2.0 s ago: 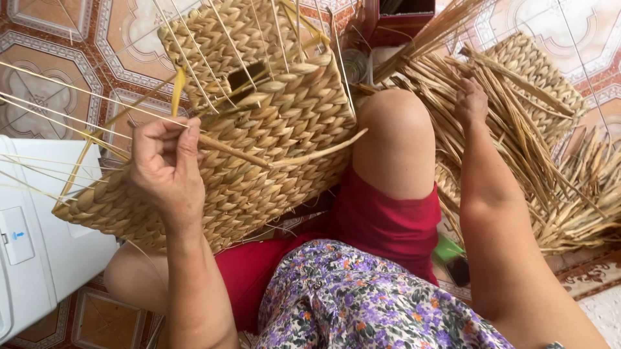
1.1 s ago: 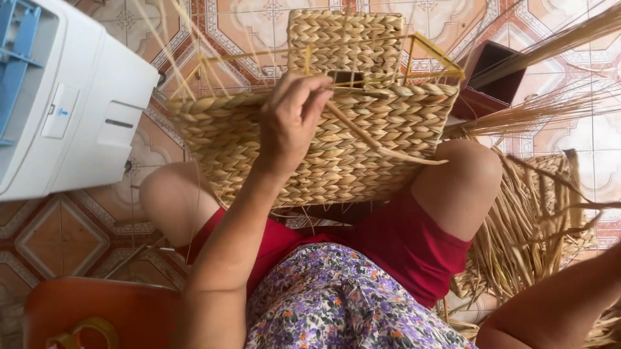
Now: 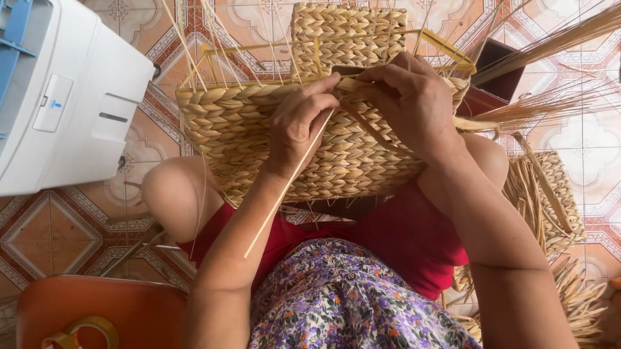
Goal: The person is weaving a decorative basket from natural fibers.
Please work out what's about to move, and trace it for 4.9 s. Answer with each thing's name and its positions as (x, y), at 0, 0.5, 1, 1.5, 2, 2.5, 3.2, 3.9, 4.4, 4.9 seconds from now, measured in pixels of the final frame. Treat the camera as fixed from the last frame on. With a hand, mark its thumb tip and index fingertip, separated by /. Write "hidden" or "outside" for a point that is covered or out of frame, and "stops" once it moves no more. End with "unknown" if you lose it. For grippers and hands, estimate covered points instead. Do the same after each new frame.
woven basket with yellow wire frame: (325, 141) (324, 142) (321, 144) (323, 144) (323, 145) (323, 146) (330, 135) (351, 117) (320, 129) (303, 140)
long dried fiber strand: (427, 111) (431, 117) (413, 113) (384, 123) (396, 132) (381, 119) (457, 156) (459, 158) (454, 152) (444, 142)
short dried fiber strand: (380, 138) (379, 141) (432, 79) (451, 37) (438, 87) (440, 74) (406, 74) (449, 59) (426, 70) (406, 65)
left hand: (337, 103)/(334, 101) (341, 91)/(337, 94) (362, 104)/(361, 96) (356, 78)/(355, 84) (375, 81)/(379, 82) (372, 81)/(365, 63) (349, 72)/(344, 71) (343, 71)/(338, 65) (345, 79)/(346, 75) (345, 73)/(340, 62)
right hand: (361, 93)/(365, 76) (350, 102)/(359, 82) (408, 91)/(400, 80) (381, 91)/(383, 91) (426, 87)/(443, 86) (377, 127)/(400, 94) (594, 177)/(580, 177) (519, 146)/(531, 147) (593, 157)/(596, 156) outside

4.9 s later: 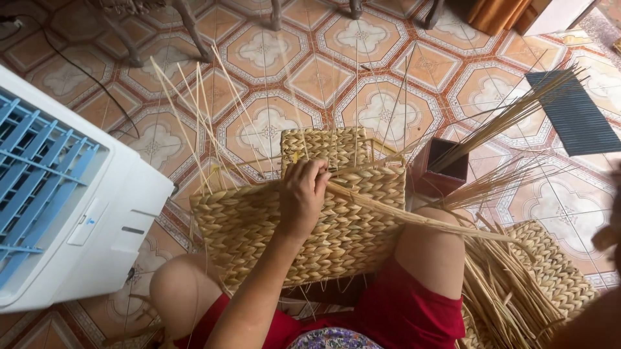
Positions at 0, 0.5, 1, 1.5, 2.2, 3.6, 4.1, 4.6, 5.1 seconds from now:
long dried fiber strand: (417, 219) (402, 226) (390, 227) (391, 223) (402, 140) (441, 175) (427, 176) (429, 143) (433, 172)
long dried fiber strand: hidden (430, 190) (420, 188) (420, 190) (433, 200) (382, 191) (390, 187) (381, 181) (387, 189)
short dried fiber strand: (374, 163) (404, 149) (395, 154) (386, 159) hidden hidden hidden hidden hidden
left hand: (329, 173)/(323, 166) (327, 175)/(321, 173) (329, 191)/(324, 189) (331, 169)/(325, 170) (334, 174)/(333, 166) (317, 166)/(321, 161) (347, 164)/(341, 166) (345, 166)/(338, 154) (361, 164)/(358, 174)
right hand: (559, 186)/(566, 177) (354, 170)/(357, 163) (336, 177)/(337, 170) (343, 208)/(359, 185) (361, 188)/(363, 166) (373, 176)/(388, 167) (381, 196)/(381, 183) (378, 172)/(380, 165) (397, 185)/(387, 186)

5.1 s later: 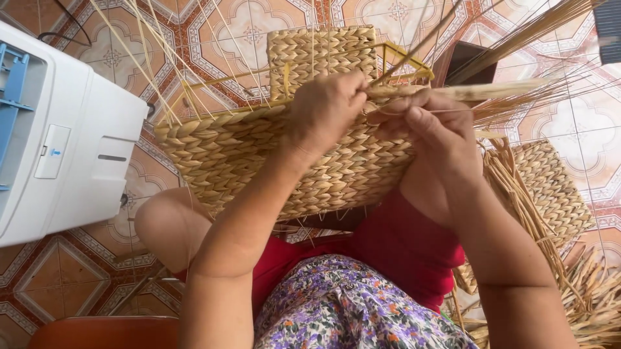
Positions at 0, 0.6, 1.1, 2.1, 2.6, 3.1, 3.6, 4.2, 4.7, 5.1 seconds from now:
long dried fiber strand: (456, 93) (462, 127) (425, 101) (404, 118) (414, 92) (475, 82) (447, 92) (446, 94) (499, 102) (476, 58)
long dried fiber strand: (398, 116) (397, 116) (396, 117) (395, 102) (399, 109) (404, 117) (421, 120) (421, 120) (451, 110) (482, 100)
left hand: (363, 86)/(359, 98) (371, 91)/(376, 85) (356, 83)/(369, 83) (361, 79)/(357, 83) (380, 90)/(377, 99) (369, 90)/(369, 85) (381, 86)/(381, 87) (369, 78)/(363, 72) (396, 104)/(397, 103) (372, 89)/(381, 89)
right hand: (412, 111)/(398, 112) (393, 106)/(416, 98) (416, 105)/(444, 115) (395, 134)/(407, 116) (411, 86)/(417, 90) (426, 60)/(425, 64) (439, 102)/(446, 80) (448, 93)/(464, 82) (430, 111)/(437, 97) (409, 91)/(403, 84)

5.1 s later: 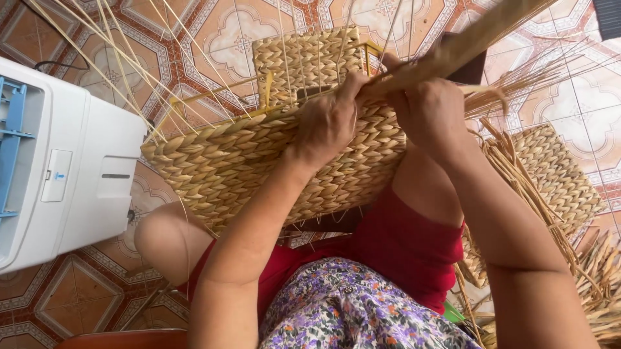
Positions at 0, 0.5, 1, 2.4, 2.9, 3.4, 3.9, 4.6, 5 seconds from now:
long dried fiber strand: (456, 50) (457, 90) (477, 116) (475, 35) (442, 119) (442, 117) (473, 100) (512, 75) (499, 126)
long dried fiber strand: (466, 92) (406, 115) (399, 113) (420, 97) (423, 76) (435, 73) (440, 87) (451, 113) (451, 113)
left hand: (356, 89)/(364, 89) (373, 75)/(371, 91) (389, 89)/(393, 79) (377, 71)/(378, 66) (402, 91)/(411, 77) (371, 73)/(364, 62) (390, 77)/(395, 77) (379, 93)/(395, 89) (388, 115)/(395, 99)
right hand: (392, 88)/(386, 82) (410, 115)/(414, 114) (399, 105)/(399, 92) (417, 62)/(413, 57) (425, 84)/(428, 75) (423, 71)/(427, 67) (426, 111)/(426, 87) (601, 24)/(593, 11) (488, 85)/(469, 76)

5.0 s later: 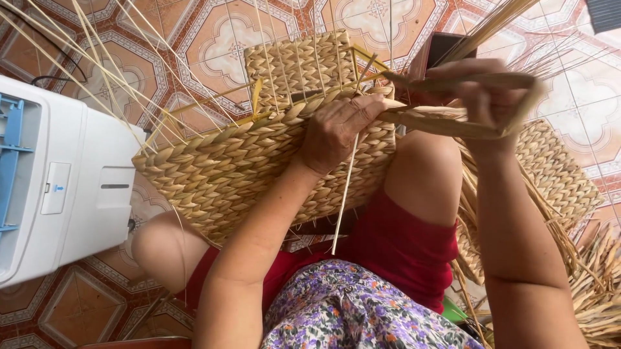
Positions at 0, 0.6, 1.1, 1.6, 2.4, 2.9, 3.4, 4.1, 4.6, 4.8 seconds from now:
long dried fiber strand: (485, 126) (486, 99) (496, 82) (496, 85) (493, 98) (401, 84) (376, 83) (433, 60) (429, 36) (429, 35)
left hand: (377, 119)/(383, 103) (375, 118)/(381, 104) (377, 114)/(378, 106) (368, 117)/(374, 107) (370, 118)/(370, 114) (388, 126)/(374, 102) (344, 121)/(350, 108) (382, 102)/(360, 87) (371, 90)/(358, 80) (368, 91)/(359, 76)
right hand: (471, 87)/(453, 79) (407, 76)/(405, 60) (402, 96)/(401, 96) (393, 105)/(391, 94) (390, 78)/(380, 82) (376, 81)/(374, 79) (382, 83)/(381, 63) (476, 32)/(469, 49) (423, 33)/(404, 45) (400, 43)/(394, 56)

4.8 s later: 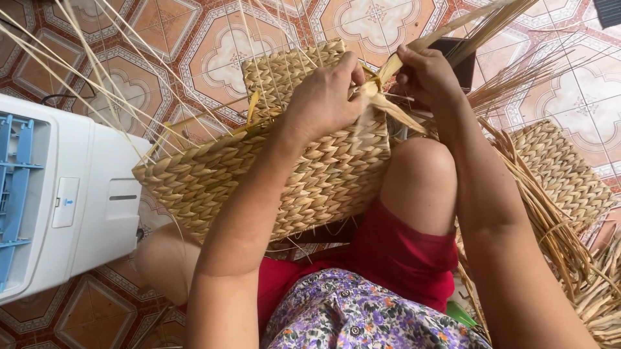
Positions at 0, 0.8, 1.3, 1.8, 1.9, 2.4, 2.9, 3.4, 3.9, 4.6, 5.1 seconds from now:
long dried fiber strand: (427, 41) (448, 62) (449, 55) (433, 63) (433, 62) (430, 67) (430, 71) (405, 69) (436, 45) (483, 51) (484, 85)
long dried fiber strand: (403, 116) (403, 116) (403, 116) hidden hidden hidden hidden (380, 105) (390, 109) (399, 116) (410, 122)
left hand: (367, 98)/(357, 84) (349, 76)/(354, 76) (349, 78)/(354, 81) (340, 56)/(352, 61) (348, 78)/(359, 79) (353, 89)/(358, 83) (349, 85)/(359, 82) (360, 44)/(359, 42) (351, 97)/(364, 69) (371, 94)/(354, 96) (367, 93)/(356, 89)
right hand: (398, 49)/(393, 62) (440, 69)/(428, 65) (407, 79)/(401, 85) (362, 83)/(367, 81) (369, 84)/(375, 80) (363, 84)/(370, 79) (365, 97)/(361, 86) (398, 74)/(390, 87) (400, 59)/(400, 69) (477, 55)/(464, 39) outside/(616, 16)

